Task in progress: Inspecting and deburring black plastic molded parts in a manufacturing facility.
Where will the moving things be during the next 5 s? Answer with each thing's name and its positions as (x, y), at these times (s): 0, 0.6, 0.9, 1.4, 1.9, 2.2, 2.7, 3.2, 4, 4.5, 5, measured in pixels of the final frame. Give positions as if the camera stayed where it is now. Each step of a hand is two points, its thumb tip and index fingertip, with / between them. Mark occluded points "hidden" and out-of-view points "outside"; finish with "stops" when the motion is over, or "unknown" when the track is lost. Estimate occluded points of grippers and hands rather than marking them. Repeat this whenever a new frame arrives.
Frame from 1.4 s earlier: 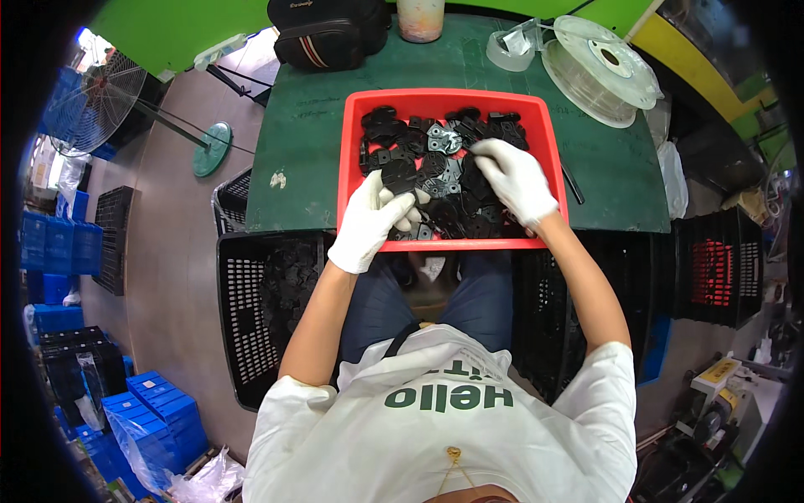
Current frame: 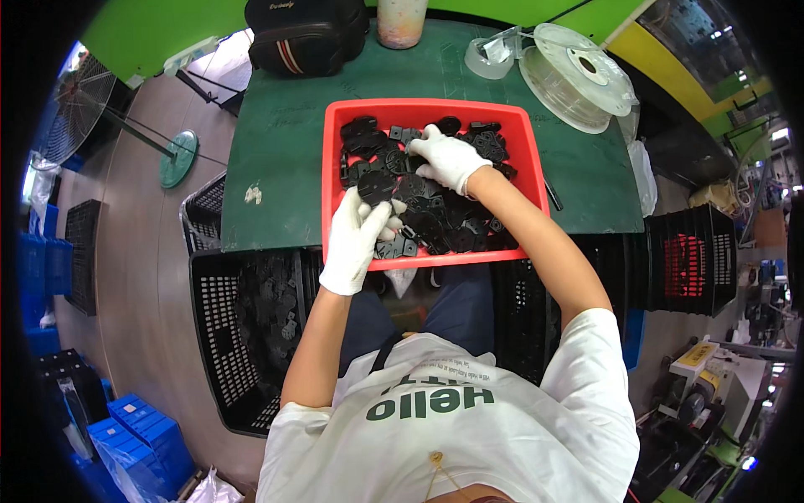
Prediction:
round black plastic part: (376, 187) (372, 183) (360, 179) (379, 184) (384, 186) (411, 222) (555, 287) hidden hidden hidden hidden
small black plastic piece: hidden (482, 173) (549, 295) hidden hidden hidden hidden hidden hidden hidden hidden
round black plastic part: hidden hidden hidden hidden hidden hidden hidden hidden (423, 133) (421, 179) (423, 195)
round black plastic part: hidden hidden hidden hidden hidden hidden hidden hidden (496, 177) (446, 177) (429, 194)
left hand: (385, 202)/(386, 189) (381, 200)/(380, 195) (365, 196)/(364, 184) (386, 206)/(383, 186) (391, 209)/(392, 187) (411, 243)/(417, 222) (396, 227)/(403, 219) (423, 171)/(432, 143) (424, 145)/(428, 133) (426, 188)/(433, 169) (431, 216)/(431, 182)
right hand: (424, 171)/(414, 150) (495, 175)/(485, 163) (556, 302)/(557, 290) (628, 336)/(635, 335) (571, 269)/(565, 262) (456, 256)/(455, 236) (555, 287)/(545, 287) (583, 277)/(579, 269) (488, 183)/(488, 166) (466, 192)/(460, 174) (436, 215)/(442, 199)

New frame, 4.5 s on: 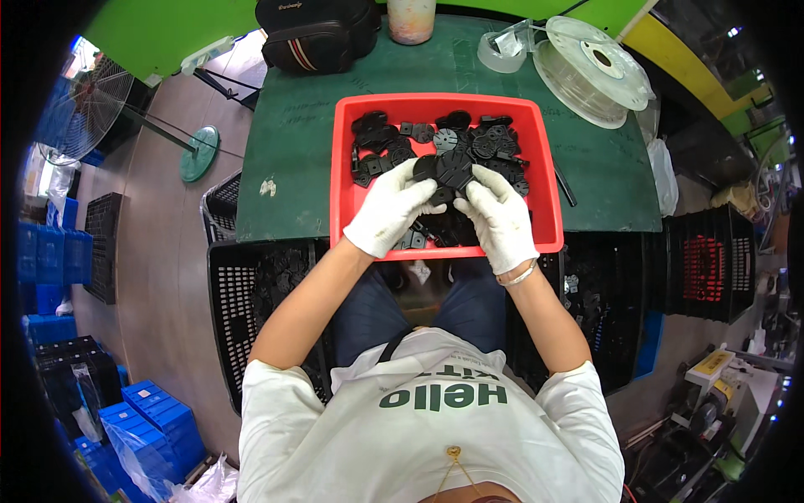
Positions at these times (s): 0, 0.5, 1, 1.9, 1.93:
round black plastic part: (428, 172) (431, 188) (426, 199) (583, 291) (583, 291)
round black plastic part: (455, 170) (436, 186) (429, 199) (585, 291) (585, 291)
left hand: (433, 181)/(441, 163) (437, 209)/(439, 175) (431, 213)/(438, 182) (414, 197)/(413, 177) (414, 197)/(412, 177)
right hand: (474, 185)/(469, 168) (444, 208)/(451, 192) (441, 219)/(445, 191) (601, 286)/(593, 288) (603, 282)/(597, 285)

